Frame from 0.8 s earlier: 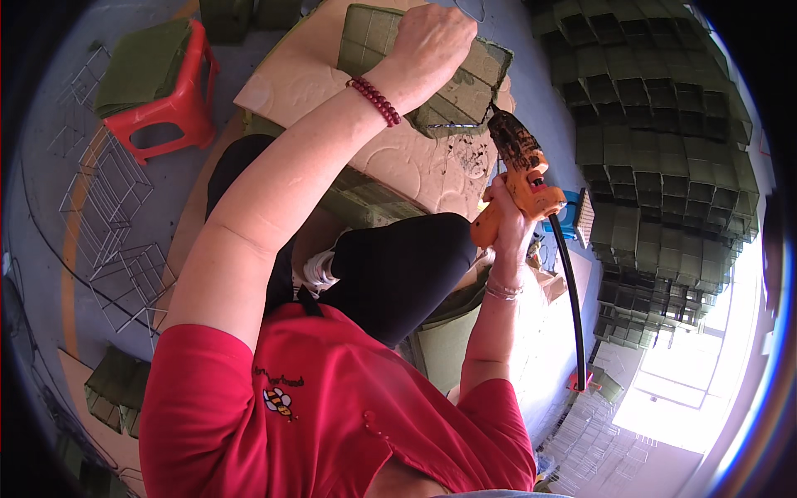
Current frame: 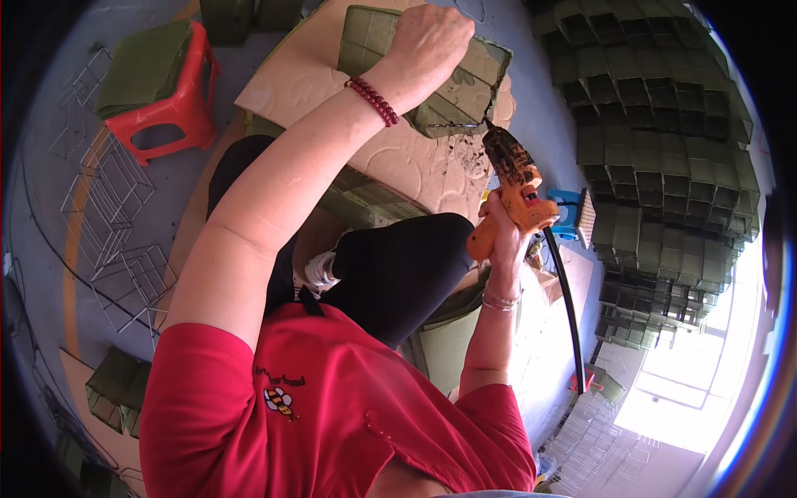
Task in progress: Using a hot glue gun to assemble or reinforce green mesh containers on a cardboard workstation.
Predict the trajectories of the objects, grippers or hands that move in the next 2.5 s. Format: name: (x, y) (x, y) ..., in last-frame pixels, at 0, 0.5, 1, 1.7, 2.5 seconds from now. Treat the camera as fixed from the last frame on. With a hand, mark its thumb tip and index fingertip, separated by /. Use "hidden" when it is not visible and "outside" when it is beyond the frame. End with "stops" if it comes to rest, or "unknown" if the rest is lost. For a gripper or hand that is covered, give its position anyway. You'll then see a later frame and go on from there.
left hand: (455, 29)/(440, 36) (458, 33)/(444, 39) (461, 48)/(450, 55) (455, 46)/(446, 52) (451, 41)/(441, 46)

